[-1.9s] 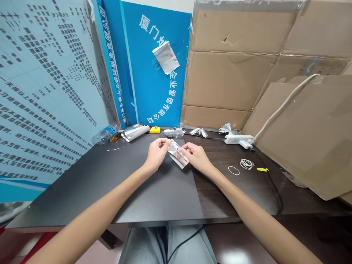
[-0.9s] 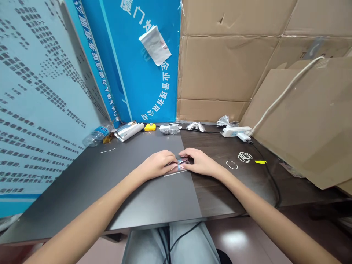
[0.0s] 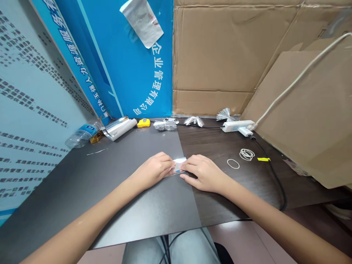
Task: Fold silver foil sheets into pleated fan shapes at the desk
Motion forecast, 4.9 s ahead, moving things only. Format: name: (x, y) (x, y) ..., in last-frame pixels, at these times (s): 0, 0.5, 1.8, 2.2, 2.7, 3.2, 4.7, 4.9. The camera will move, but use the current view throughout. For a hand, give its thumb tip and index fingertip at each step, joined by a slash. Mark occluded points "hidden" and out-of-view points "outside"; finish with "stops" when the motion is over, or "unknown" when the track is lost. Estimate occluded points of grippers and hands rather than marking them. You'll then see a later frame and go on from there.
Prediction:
left hand: (177, 170)/(176, 169) (178, 173)/(177, 173) (180, 176)/(179, 168) (180, 176)/(181, 167) (180, 176)/(181, 167) (181, 176)/(182, 167) (181, 177)/(185, 170) (181, 177)/(185, 169)
right hand: (183, 176)/(182, 172) (183, 176)/(181, 172) (190, 170)/(186, 165) (186, 173)/(184, 166) (184, 175)/(182, 166) (186, 176)/(183, 167) (185, 176)/(182, 164) (183, 175)/(182, 161)

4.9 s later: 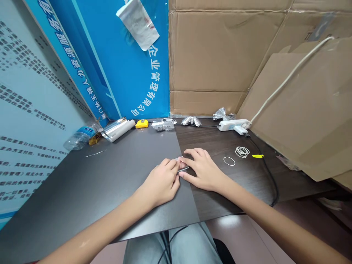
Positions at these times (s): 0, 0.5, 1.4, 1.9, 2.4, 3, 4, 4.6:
folded silver foil sheet: (181, 164) (182, 163) (179, 164) (175, 167) (170, 169) (169, 167) (164, 141) (164, 142)
left hand: (179, 175)/(183, 167) (178, 175)/(181, 167) (178, 180)/(176, 163) (175, 188)/(168, 167) (170, 191)/(163, 174) (165, 167)/(167, 160) (168, 142)/(170, 142) (168, 147)/(164, 141)
right hand: (181, 174)/(180, 160) (182, 171)/(185, 158) (180, 175)/(180, 164) (180, 175)/(179, 162) (180, 177)/(178, 164) (179, 161)/(179, 160) (172, 141)/(168, 138) (170, 141)/(164, 140)

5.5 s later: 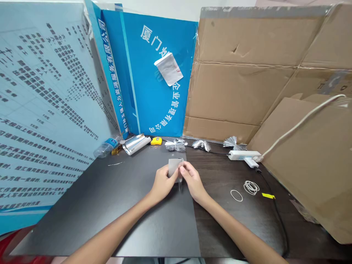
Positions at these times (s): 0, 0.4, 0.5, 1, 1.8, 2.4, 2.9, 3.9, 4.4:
folded silver foil sheet: (175, 168) (178, 171) (177, 173) (177, 174) (177, 186) (178, 192) (181, 188) stops
left hand: (179, 169)/(177, 175) (179, 168)/(179, 169) (180, 168)/(179, 166) (180, 169)/(179, 169) (178, 171)/(177, 169) (178, 179)/(178, 183) (181, 189)/(182, 183) (183, 198)/(182, 177) (183, 199)/(181, 176)
right hand: (182, 166)/(178, 169) (184, 165)/(179, 166) (182, 166)/(179, 166) (183, 168)/(182, 167) (180, 171)/(180, 172) (182, 185)/(179, 186) (186, 195)/(182, 197) (195, 208)/(183, 202) (190, 192)/(182, 190)

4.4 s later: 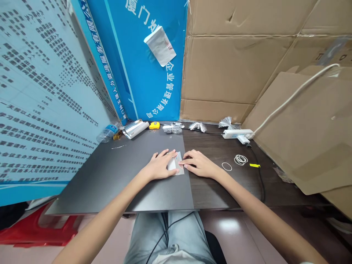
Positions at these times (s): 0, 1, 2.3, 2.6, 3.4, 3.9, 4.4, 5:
folded silver foil sheet: (176, 164) (175, 163) (175, 159) (176, 149) (176, 143) (176, 153) (176, 155) (181, 155)
left hand: (179, 171)/(178, 153) (180, 173)/(182, 157) (178, 174)/(185, 146) (181, 163)/(178, 137) (175, 146)/(174, 142) (177, 146)/(176, 143) (177, 146)/(176, 147) (177, 146)/(177, 148)
right hand: (186, 165)/(179, 164) (188, 166)/(180, 164) (182, 156)/(181, 151) (179, 146)/(180, 146) (182, 141)/(183, 142) (177, 148)/(177, 147) (177, 147)/(179, 147) (180, 147)/(177, 146)

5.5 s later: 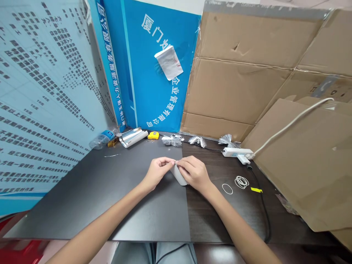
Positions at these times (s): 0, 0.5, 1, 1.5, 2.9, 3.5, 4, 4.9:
folded silver foil sheet: (179, 175) (179, 176) (180, 177) (180, 178) (181, 179) (181, 180) (178, 178) (178, 183)
left hand: (176, 162)/(177, 163) (175, 161)/(175, 166) (177, 163)/(176, 165) (177, 164)/(176, 167) (178, 164)/(177, 166) (178, 165)/(177, 166) (174, 164)/(173, 166) (175, 168)/(174, 170)
right hand: (181, 166)/(175, 166) (179, 167)/(174, 168) (178, 163)/(179, 166) (177, 165)/(178, 169) (176, 165)/(180, 168) (176, 165)/(179, 167) (177, 165)/(178, 167) (176, 169)/(179, 172)

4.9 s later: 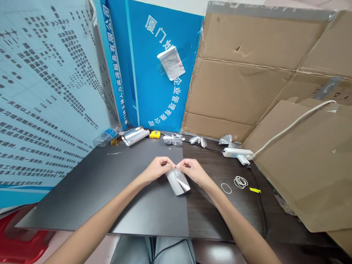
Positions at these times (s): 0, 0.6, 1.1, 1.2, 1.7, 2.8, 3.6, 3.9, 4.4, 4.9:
folded silver foil sheet: (178, 181) (182, 158) (179, 161) (179, 161) (177, 160) (175, 159) (175, 156) stops
left hand: (175, 166)/(174, 169) (181, 168)/(181, 169) (183, 170)/(181, 171) (183, 170)/(180, 171) (177, 169)/(175, 169) (173, 166)/(170, 167) (175, 167)/(174, 167) (173, 167)/(173, 167) (175, 170)/(176, 166) (175, 170)/(175, 168)
right hand: (176, 167)/(179, 170) (190, 152)/(189, 155) (187, 156)/(187, 158) (188, 155)/(187, 158) (185, 154)/(183, 156) (176, 171)/(172, 170) (174, 165)/(178, 166) stops

